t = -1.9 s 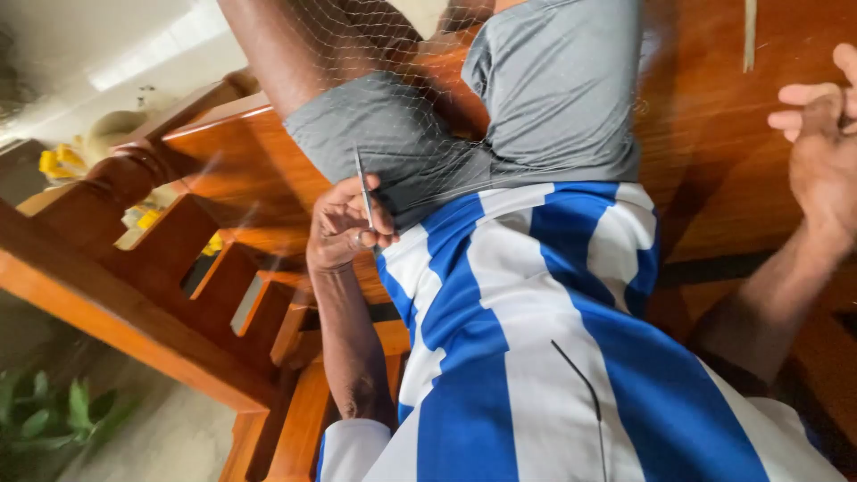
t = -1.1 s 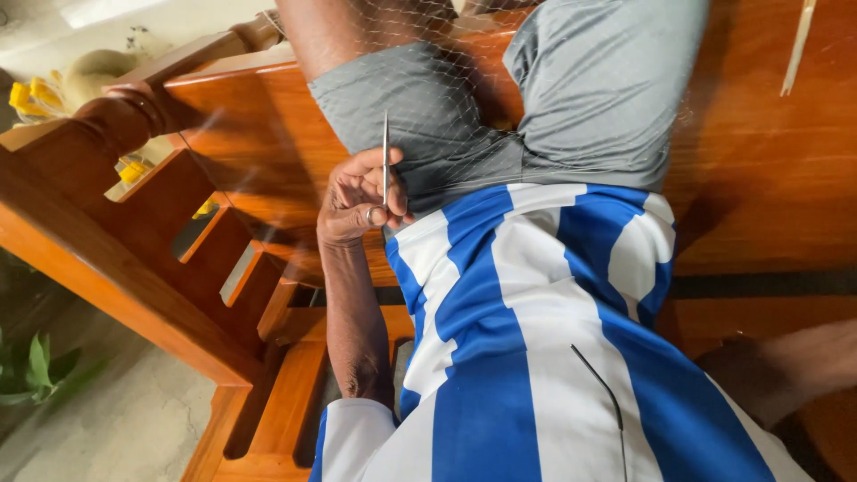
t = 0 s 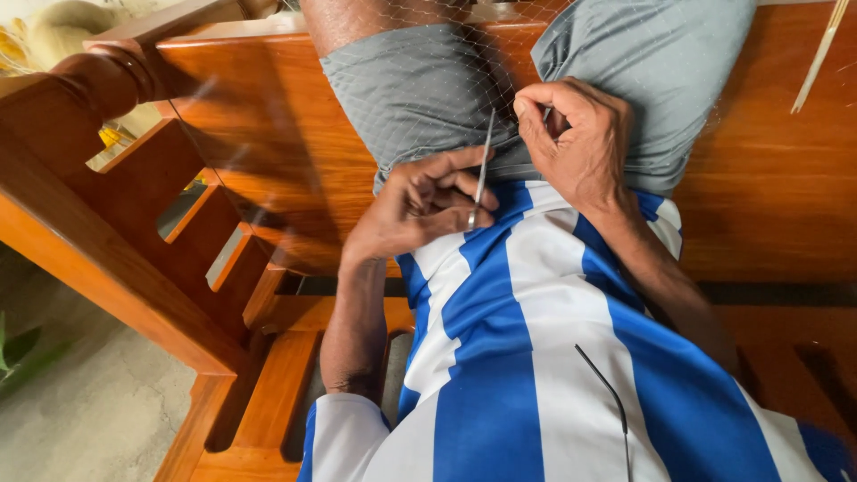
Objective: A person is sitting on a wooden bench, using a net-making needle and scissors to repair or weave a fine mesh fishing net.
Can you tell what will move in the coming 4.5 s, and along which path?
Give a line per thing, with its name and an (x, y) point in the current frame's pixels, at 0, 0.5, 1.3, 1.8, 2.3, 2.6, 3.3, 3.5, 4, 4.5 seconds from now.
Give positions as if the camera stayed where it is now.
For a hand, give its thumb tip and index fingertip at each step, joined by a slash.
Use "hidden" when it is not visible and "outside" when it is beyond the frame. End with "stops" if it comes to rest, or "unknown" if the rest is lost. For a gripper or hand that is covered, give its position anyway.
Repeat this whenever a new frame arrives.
small metal scissors: (482, 169) (507, 159) (506, 155) (517, 177) (455, 189) (433, 183) (523, 159) (511, 154) (553, 164) (555, 156)
fine mesh fishing net: (462, 64) (460, 68) (458, 63) (460, 55) (465, 47) (465, 47) (500, 43) (509, 42) (498, 60) (505, 53)
left hand: (478, 222)/(488, 155) (509, 208)/(510, 144) (494, 189)/(512, 132) (495, 214)/(528, 155) (442, 254)/(471, 187) (420, 244)/(451, 170) (524, 217)/(536, 158) (519, 211)/(518, 153) (569, 214)/(550, 148) (560, 201)/(553, 140)
right hand: (522, 95)/(522, 109) (525, 96)/(522, 110) (528, 94)/(526, 107) (557, 119)/(557, 117) (647, 177)/(565, 174) (576, 113)/(542, 86) (569, 60)/(547, 64) (565, 84)/(556, 91) (557, 103)/(554, 115) (558, 109)/(550, 110)

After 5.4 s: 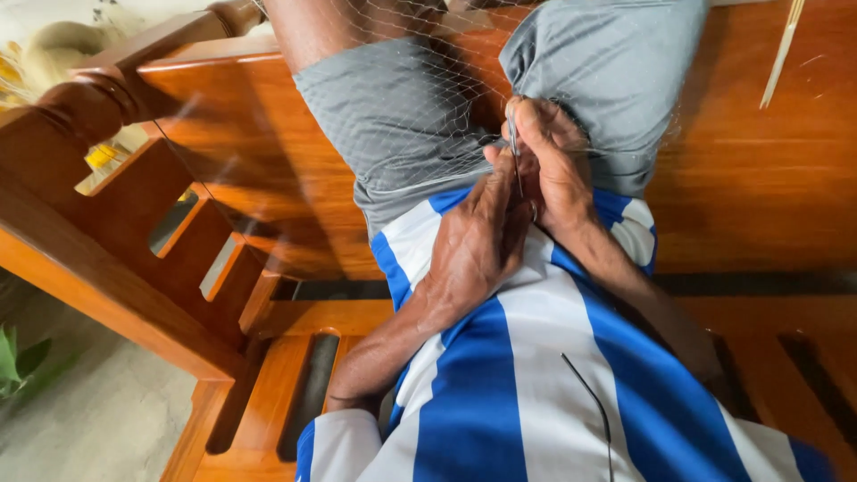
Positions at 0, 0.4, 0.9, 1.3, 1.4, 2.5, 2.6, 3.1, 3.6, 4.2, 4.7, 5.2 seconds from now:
small metal scissors: (517, 167) (519, 162) (516, 158) (491, 168) (493, 166) (499, 156) (498, 155) (501, 151) stops
left hand: (528, 216)/(515, 155) (526, 212)/(516, 153) (518, 210)/(516, 154) (509, 220)/(498, 156) (497, 220)/(499, 159) (479, 186)/(512, 153) (477, 186)/(511, 152) (488, 182)/(513, 148) (488, 177)/(513, 146) (489, 177)/(510, 147) (489, 175)/(508, 142) (498, 184)/(513, 145)
right hand: (522, 116)/(515, 120) (524, 121)/(517, 121) (523, 119)/(516, 116) (529, 107)/(522, 105) (528, 107)/(524, 99) (490, 120)/(493, 110) (489, 118)/(491, 109) (489, 116)/(492, 108) (489, 116)/(492, 108) (495, 116)/(497, 109) stops

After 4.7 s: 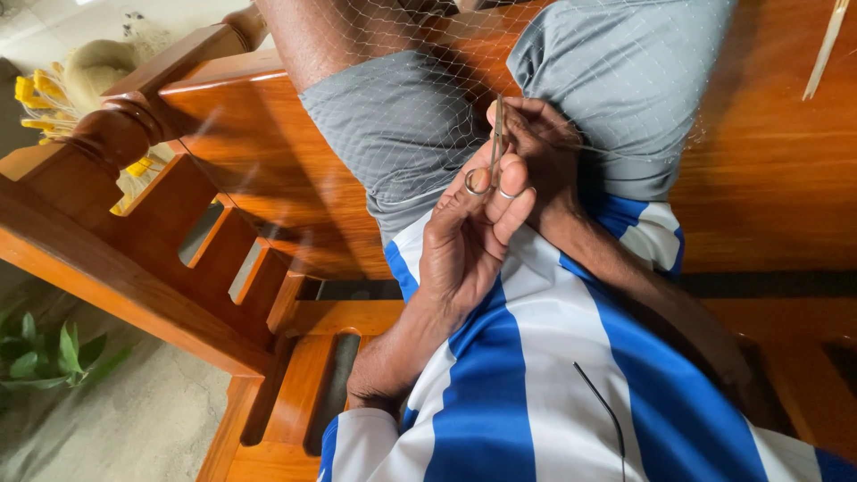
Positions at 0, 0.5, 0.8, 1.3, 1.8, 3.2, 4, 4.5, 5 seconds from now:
small metal scissors: (497, 147) (501, 151) (490, 183) (494, 165) (492, 156) (456, 191) (406, 158) (460, 77) (463, 69)
fine mesh fishing net: (449, 83) (449, 84) (448, 84) (447, 88) (446, 86) (464, 88) (448, 79) (444, 71) (438, 67)
left hand: (482, 179)/(503, 142) (492, 188)/(508, 145) (489, 222)/(511, 168) (479, 198)/(515, 163) (478, 180)/(513, 151) (465, 247)/(475, 194) (441, 198)/(426, 154) (497, 121)/(474, 84) (496, 113)/(477, 94)
right hand: (493, 110)/(499, 100) (494, 109)/(500, 99) (500, 112)/(506, 102) (492, 121)/(504, 126) (493, 117)/(497, 110) (607, 137)/(585, 118) (543, 123)/(552, 125) (541, 127)/(555, 136) (544, 135)/(549, 136)

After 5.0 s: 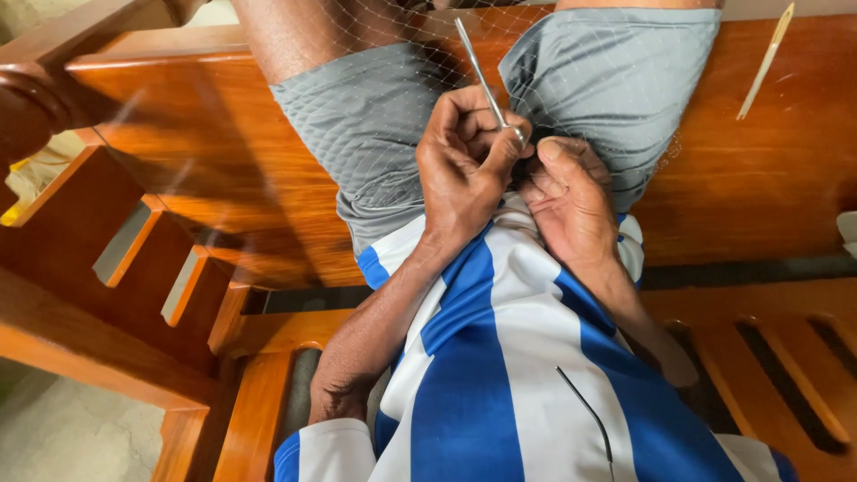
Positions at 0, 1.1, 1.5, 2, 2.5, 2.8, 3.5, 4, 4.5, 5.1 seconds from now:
small metal scissors: (483, 80) (473, 100) (451, 142) (536, 210) (562, 210) (564, 203) (554, 195) (551, 195) (491, 122) (503, 96)
fine mesh fishing net: (449, 75) (448, 81) (452, 89) (468, 107) (488, 110) (494, 110) (485, 105) (484, 106) (498, 90) (501, 83)
left hand: (516, 127)/(496, 107) (510, 142)/(488, 111) (494, 187)/(470, 150) (562, 262)/(551, 216) (584, 253)/(570, 209) (583, 248)/(576, 206) (570, 240)/(563, 195) (562, 240)/(559, 194) (536, 165)/(504, 126) (546, 138)/(513, 121)
right hand: (546, 148)/(552, 149) (537, 140)/(534, 136) (549, 143)/(542, 139) (542, 149)/(542, 143) (545, 148)/(542, 151) (553, 147)/(547, 151) (546, 149)/(542, 153) (544, 149)/(543, 155) (545, 153)/(548, 148) (553, 162)/(550, 153)

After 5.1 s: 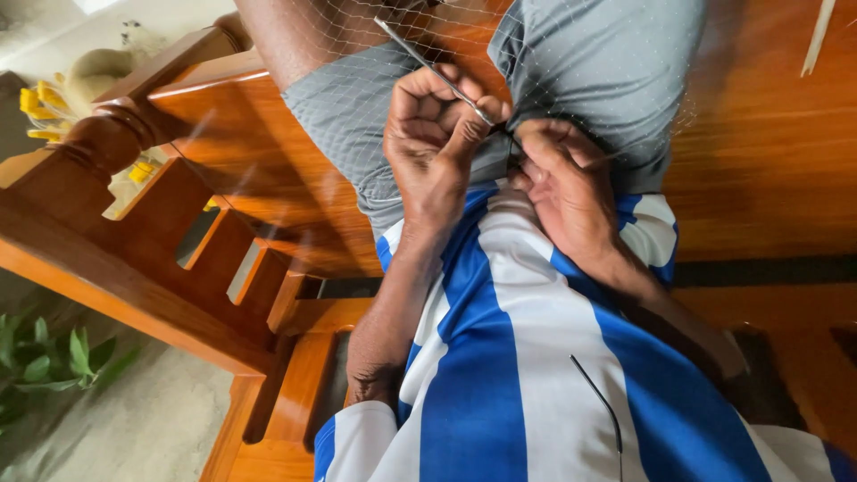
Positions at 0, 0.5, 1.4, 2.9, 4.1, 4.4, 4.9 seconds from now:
small metal scissors: (437, 72) (441, 70) (444, 66) (470, 214) (513, 99) (502, 109) (444, 122)
fine mesh fishing net: (453, 60) (429, 58) (433, 59) (455, 109) (392, 106) (382, 105) (501, 102)
left hand: (487, 110)/(452, 96) (484, 109)/(453, 90) (482, 107)/(456, 91) (483, 262)/(476, 208) (482, 136)/(501, 98) (467, 142)/(492, 112) (457, 147)/(435, 100)
right hand: (531, 138)/(529, 129) (558, 123)/(563, 141) (588, 142)/(558, 133) (550, 151)/(550, 144) (524, 158)/(521, 136) (526, 157)/(523, 159) (530, 161)/(519, 168)

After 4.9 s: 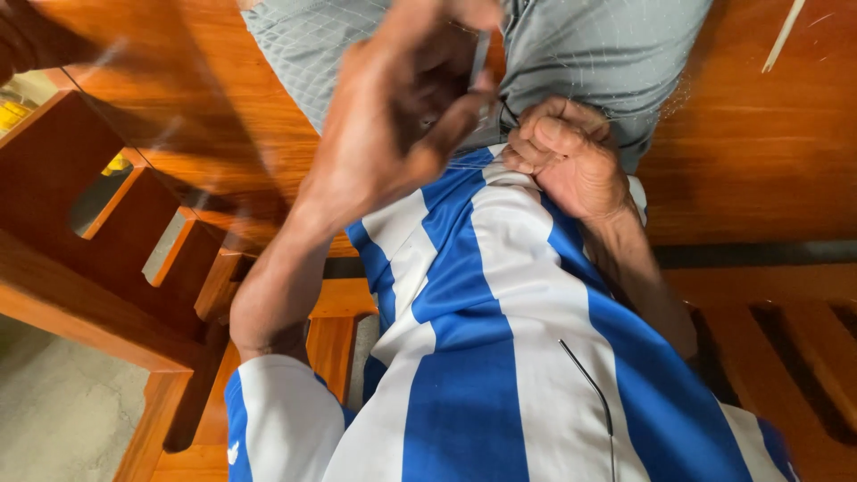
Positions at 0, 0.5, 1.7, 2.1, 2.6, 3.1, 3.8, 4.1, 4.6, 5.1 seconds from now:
small metal scissors: (479, 64) (485, 175) (485, 150) (488, 148) (482, 202) (493, 152) stops
fine mesh fishing net: (516, 60) (430, 82) (446, 82) stops
left hand: (484, 99)/(481, 31) (473, 236)/(475, 164) (437, 205)/(466, 146) (436, 197)/(470, 146) (477, 257)/(492, 198) (474, 209)/(485, 142) (448, 189)/(475, 141) (443, 187)/(473, 140) (434, 195)/(473, 144) (438, 186)/(471, 148)
right hand: (540, 129)/(528, 136) (533, 133)/(526, 126) (513, 134)/(520, 124) (514, 133)/(522, 126) (538, 129)/(534, 128) (532, 135)/(533, 124) (525, 132)/(530, 126) (523, 132)/(530, 126) (524, 131)/(528, 122) (528, 129)/(532, 119)

